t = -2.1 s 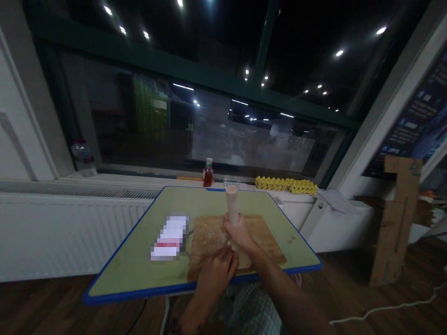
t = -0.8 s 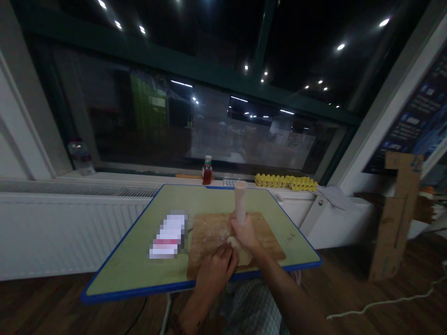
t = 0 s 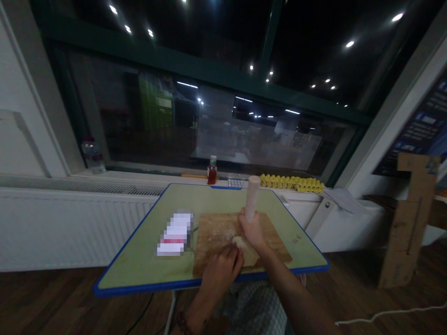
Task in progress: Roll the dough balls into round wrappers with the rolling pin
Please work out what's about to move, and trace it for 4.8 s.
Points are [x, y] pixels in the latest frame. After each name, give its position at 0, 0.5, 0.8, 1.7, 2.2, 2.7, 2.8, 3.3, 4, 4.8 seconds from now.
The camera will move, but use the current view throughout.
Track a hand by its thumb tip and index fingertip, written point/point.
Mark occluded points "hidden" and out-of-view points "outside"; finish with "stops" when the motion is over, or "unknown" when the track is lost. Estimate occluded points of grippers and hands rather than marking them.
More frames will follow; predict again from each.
wooden rolling pin: [250, 209] [242, 212] [245, 210] [245, 208] [287, 217] [284, 215] [284, 214] [282, 216] [284, 215] hidden
left hand: [237, 254]/[238, 253] [236, 253]/[238, 253] [236, 253]/[239, 252] [236, 253]/[239, 251] [240, 234]/[247, 229] [242, 233]/[244, 234] [241, 234]/[243, 235] [243, 232]/[247, 233] [244, 240]/[252, 235] [247, 245]/[249, 236]
right hand: [238, 216]/[243, 222] [236, 217]/[240, 222] [237, 216]/[241, 221] [236, 214]/[240, 217] [278, 210]/[282, 222] [275, 211]/[278, 221] stops

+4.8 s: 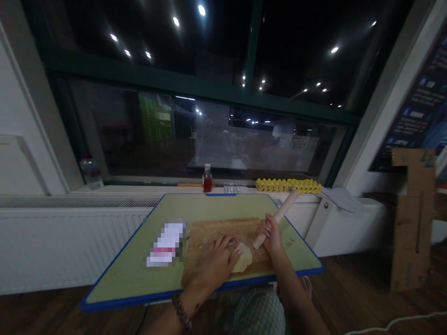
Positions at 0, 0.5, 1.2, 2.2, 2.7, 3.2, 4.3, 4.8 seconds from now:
wooden rolling pin: hidden hidden [239, 214] [247, 214] [248, 215] [246, 214] hidden [269, 227]
flattened dough wrapper: [241, 258] [240, 259] [239, 259] [239, 257] [239, 256] [239, 257] [239, 247] [229, 241]
left hand: [238, 253]/[241, 244] [233, 253]/[235, 247] [233, 253]/[235, 247] [234, 253]/[235, 247] [234, 253]/[236, 247] [234, 253]/[236, 247] [238, 255]/[240, 252] [225, 223]/[226, 230]

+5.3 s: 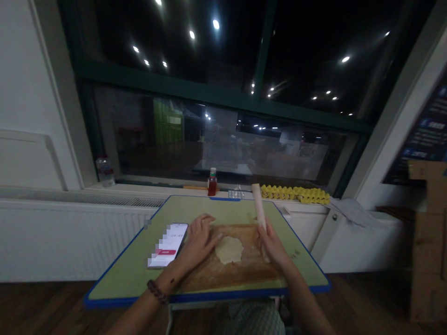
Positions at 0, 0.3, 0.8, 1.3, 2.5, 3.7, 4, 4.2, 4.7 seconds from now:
wooden rolling pin: [262, 221] [227, 243] [233, 245] [234, 247] [233, 237] [233, 261] [232, 253] [232, 244] [234, 258]
left hand: [214, 234]/[213, 222] [218, 225]/[215, 217] [224, 231]/[225, 225] [224, 233]/[224, 219] [220, 220]/[216, 208] [226, 253]/[228, 237] [227, 241]/[227, 228] [226, 229]/[223, 217] [229, 250]/[231, 234]
right hand: [257, 225]/[253, 222] [235, 248]/[234, 240] [241, 228]/[239, 224] [241, 235]/[240, 224] [242, 215]/[247, 213] [245, 255]/[241, 238] [242, 242]/[239, 232] [239, 230]/[239, 221] [243, 247]/[239, 236]

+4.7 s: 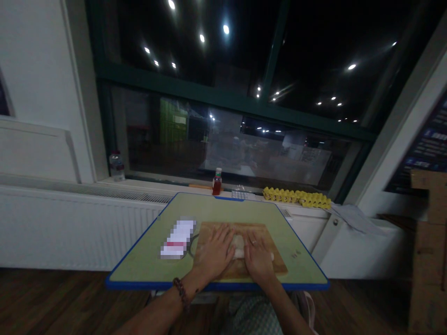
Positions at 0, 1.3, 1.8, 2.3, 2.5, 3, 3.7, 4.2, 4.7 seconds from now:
wooden rolling pin: [238, 253] [262, 215] [254, 217] [246, 223] [244, 225] [235, 240] [234, 241] stops
left hand: [234, 245]/[235, 230] [235, 263]/[241, 244] [242, 253]/[236, 237] [238, 251]/[230, 234] [237, 245]/[226, 232] [225, 226]/[227, 220] [226, 227]/[229, 222] [228, 229]/[233, 223] [228, 224]/[225, 215]
right hand: [247, 244]/[243, 234] [258, 228]/[257, 230] [255, 232]/[252, 228] [249, 236]/[246, 232] [247, 239]/[244, 233] [241, 248]/[241, 243] [245, 241]/[246, 244] [243, 220]/[245, 217] [245, 225]/[248, 218]

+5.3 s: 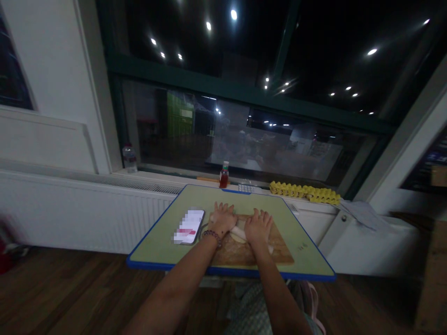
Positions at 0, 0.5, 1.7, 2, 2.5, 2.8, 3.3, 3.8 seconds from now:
left hand: [234, 215]/[233, 208] [233, 216]/[234, 209] [229, 224]/[234, 214] [234, 215]/[234, 206] [235, 208]/[232, 204] stops
right hand: [252, 219]/[256, 210] [248, 222]/[251, 211] [242, 230]/[244, 216] [247, 217]/[252, 207] [251, 206]/[253, 201] [251, 208]/[253, 203] [251, 206]/[253, 202] [245, 206]/[241, 203]

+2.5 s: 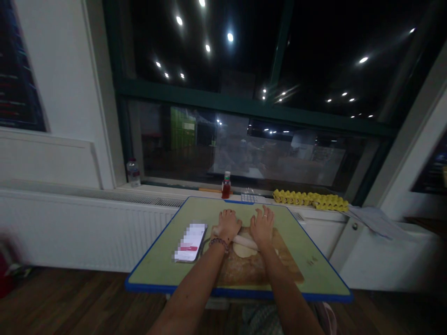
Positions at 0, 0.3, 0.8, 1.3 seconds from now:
left hand: [239, 220]/[235, 215] [239, 221]/[235, 219] [239, 221]/[236, 223] [239, 222]/[235, 224]
right hand: [256, 217]/[257, 211] [255, 219]/[257, 213] [255, 217]/[257, 213] [249, 218]/[245, 214]

